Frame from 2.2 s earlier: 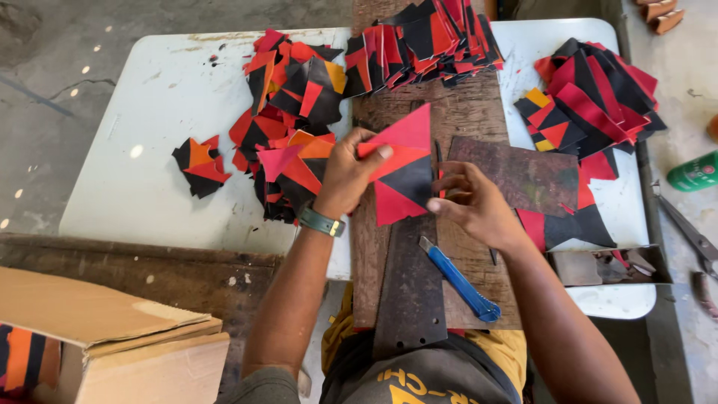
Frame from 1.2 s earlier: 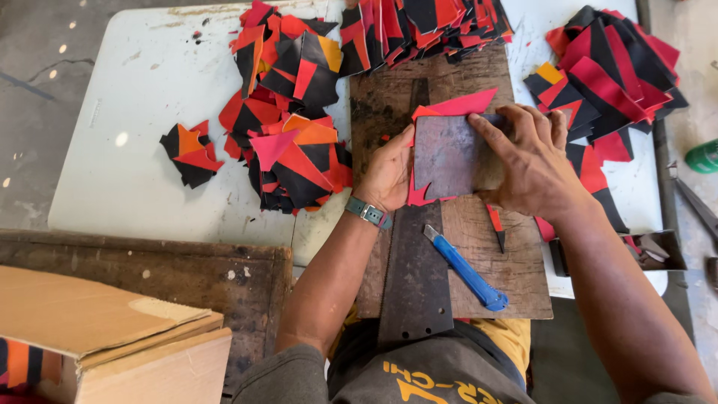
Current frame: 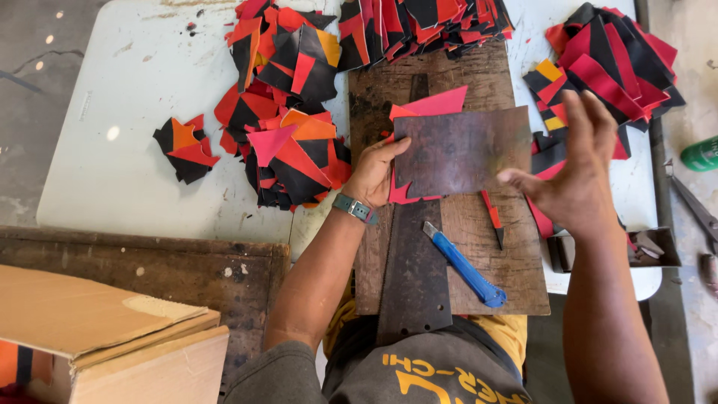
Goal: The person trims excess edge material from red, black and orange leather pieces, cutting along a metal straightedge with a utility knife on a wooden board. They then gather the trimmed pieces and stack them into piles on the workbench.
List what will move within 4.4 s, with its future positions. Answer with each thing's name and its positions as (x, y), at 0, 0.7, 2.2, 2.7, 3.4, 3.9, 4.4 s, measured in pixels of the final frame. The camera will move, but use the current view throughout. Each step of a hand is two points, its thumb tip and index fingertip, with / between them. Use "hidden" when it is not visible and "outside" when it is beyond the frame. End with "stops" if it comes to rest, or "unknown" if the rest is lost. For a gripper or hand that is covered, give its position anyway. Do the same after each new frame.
pink, orange and black patchwork leather panel: (417, 137) (373, 116) (434, 143) stops
rectangular rusty template plate: (461, 151) (468, 167) (443, 208) stops
large crimson and black leather piece: hidden hidden (557, 182) (583, 189) stops
left hand: (404, 139)/(417, 134) (355, 113)/(367, 109) (392, 118)/(426, 119) stops
right hand: (494, 175)/(575, 92) (527, 171)/(537, 143) (551, 211)/(581, 189) (629, 109)/(650, 109) (662, 117)/(662, 118) (548, 119)/(584, 96) (566, 153)/(575, 145)

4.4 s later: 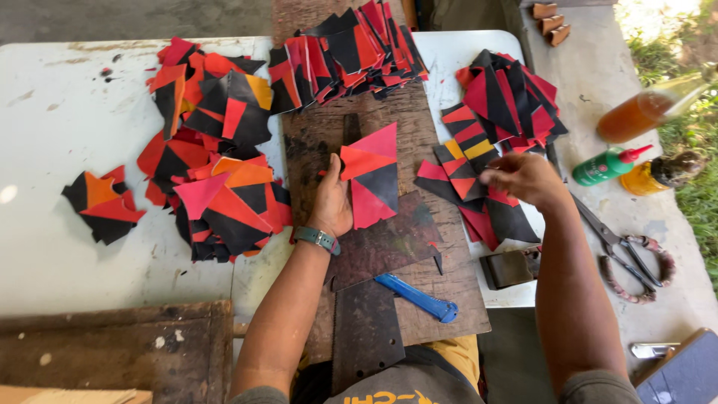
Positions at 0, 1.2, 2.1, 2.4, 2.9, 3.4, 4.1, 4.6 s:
red and black leather strip: hidden hidden hidden hidden hidden (567, 69) (554, 108) (559, 76)
right hand: (487, 178)/(493, 170) (544, 111)/(554, 104) (515, 111)/(544, 97) (535, 101)/(552, 93) (563, 81)/(563, 74) (596, 77)/(587, 68) (553, 119)/(556, 113) (578, 89)/(572, 72)

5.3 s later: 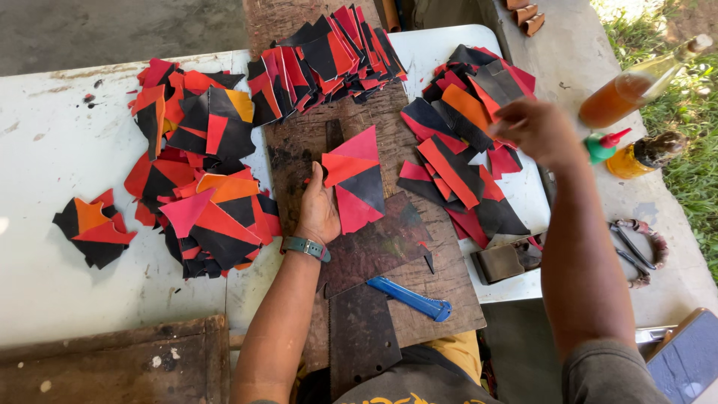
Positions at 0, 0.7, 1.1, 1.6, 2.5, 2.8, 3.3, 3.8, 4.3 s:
pink, orange and black patchwork leather panel: (355, 178) (359, 167) (358, 188) (340, 186) (342, 190) (342, 179) (339, 178) (340, 180) (358, 190)
red and black leather strip: (451, 172) (427, 167) (404, 181) (436, 180) (432, 133) (387, 167) (382, 171) (384, 170) (389, 180)
left hand: (313, 163)/(346, 158) (326, 161)/(353, 154) (306, 174)/(341, 162) (287, 173)/(324, 161) (288, 176)/(325, 164) (288, 166)/(325, 153) (283, 162)/(317, 150) (280, 164)/(319, 152) (342, 187)/(350, 178)
right hand: (495, 132)/(498, 117) (441, 184)/(435, 164) (420, 198)/(413, 177) (460, 184)/(464, 145) (454, 156)/(471, 146) (396, 186)/(398, 183) (396, 190)/(395, 176) (397, 191)/(396, 175) (392, 189)/(379, 183)

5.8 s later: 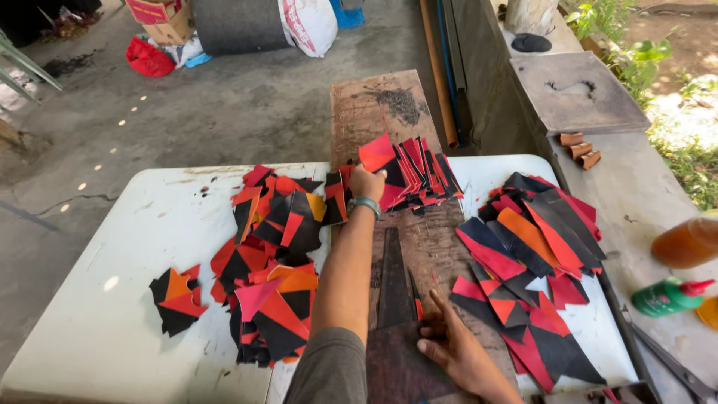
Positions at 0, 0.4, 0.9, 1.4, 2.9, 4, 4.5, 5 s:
pink, orange and black patchwork leather panel: (381, 166) (375, 179) hidden hidden hidden hidden (378, 204) (378, 204)
rectangular rusty template plate: (411, 359) (396, 361) (411, 356) (415, 346) (472, 300) (492, 303) stops
small pink, red and black leather piece: (273, 313) (273, 313) (270, 319) (268, 315) (367, 319) (364, 328) (348, 310) (440, 285)
metal saw blade straightedge: (395, 331) (395, 331) (395, 331) (395, 331) (395, 331) (479, 373) (441, 388) (595, 368)
left hand: (391, 164)/(371, 156) (376, 154)/(340, 130) (270, 311)/(229, 296) (249, 297)/(254, 295) (354, 307)/(364, 294) (360, 329)/(360, 302) (343, 311)/(344, 289) (437, 291)/(439, 265)
right hand: (421, 346)/(433, 293) (417, 345)/(420, 306) (410, 386)/(412, 320) (438, 339)/(455, 276) (519, 339)/(528, 310) outside outside outside

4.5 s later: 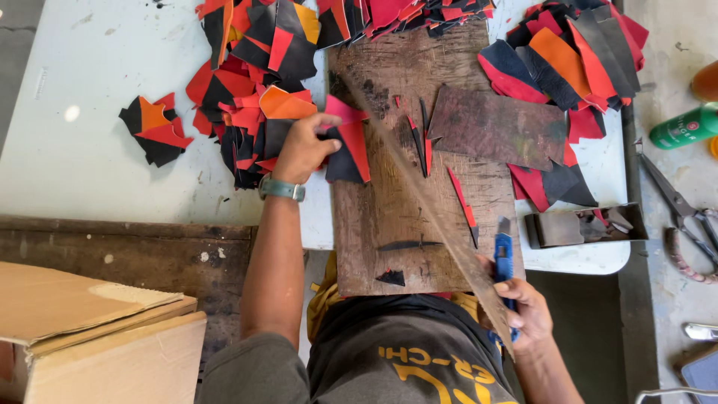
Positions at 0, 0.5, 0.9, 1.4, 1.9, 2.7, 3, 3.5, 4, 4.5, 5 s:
small pink, red and black leather piece: (347, 139) (449, 116) (448, 118) (449, 115) (449, 117) (449, 119) (445, 114) (397, 133) (387, 164) (418, 225) (387, 128)
metal saw blade straightedge: (432, 219) (593, 189) (640, 183) (623, 181) (615, 171) (604, 166) (603, 166) (609, 170) (592, 179) (585, 184) (451, 201)
blue utility knife: (504, 276) (637, 277) (672, 281) (661, 273) (656, 267) (651, 258) (650, 258) (648, 274) (644, 284) (635, 276) (520, 274)
thin black leather offcut: (417, 146) (417, 146) (417, 146) (417, 146) (417, 146) (417, 146) (417, 146) (421, 194) (407, 216) hidden hidden
left hand: (339, 147)/(340, 124) (442, 127)/(448, 99) (436, 130)/(441, 102) (437, 129)/(441, 101) (436, 131)/(441, 104) (437, 137)/(442, 108) (432, 130)/(434, 103) (380, 128)/(384, 115) (379, 132)/(390, 123) (406, 213)/(414, 204) (381, 114)/(360, 76)
right hand: (505, 289)/(480, 263) (634, 290)/(609, 268) (669, 291)/(659, 274) (656, 287)/(634, 257) (654, 279)/(642, 269) (645, 272)/(627, 249) (644, 271)/(621, 241) (645, 280)/(626, 260) (636, 292)/(608, 248) (625, 292)/(598, 245) (503, 290)/(494, 250)

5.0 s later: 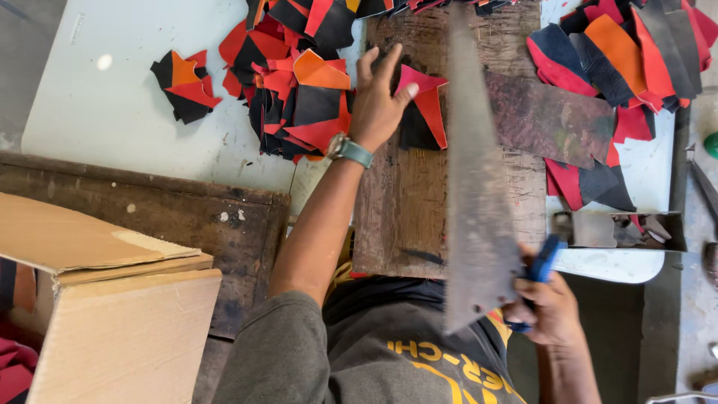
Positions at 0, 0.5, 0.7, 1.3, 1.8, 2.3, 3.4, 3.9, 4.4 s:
metal saw blade straightedge: (478, 191) (406, 194) (413, 188) (420, 187) stops
blue utility knife: (540, 273) (448, 276) (462, 281) (489, 286) (503, 257) (497, 206) (478, 138) (482, 193) (483, 126)
left hand: (415, 94)/(399, 50) (411, 140)/(411, 106) (417, 143)/(419, 105) (421, 141)/(421, 101) (423, 145)/(423, 104) (424, 147)/(423, 86) (433, 155)/(435, 93) (433, 154)/(435, 84) (434, 154)/(436, 86)
right hand: (519, 287)/(514, 246) (432, 292)/(447, 248) (436, 290)/(453, 254) (473, 289)/(492, 259) (506, 238)/(494, 220) (494, 175)/(489, 182) (450, 105)/(469, 110) (453, 155)/(471, 158) (461, 97)/(479, 105)

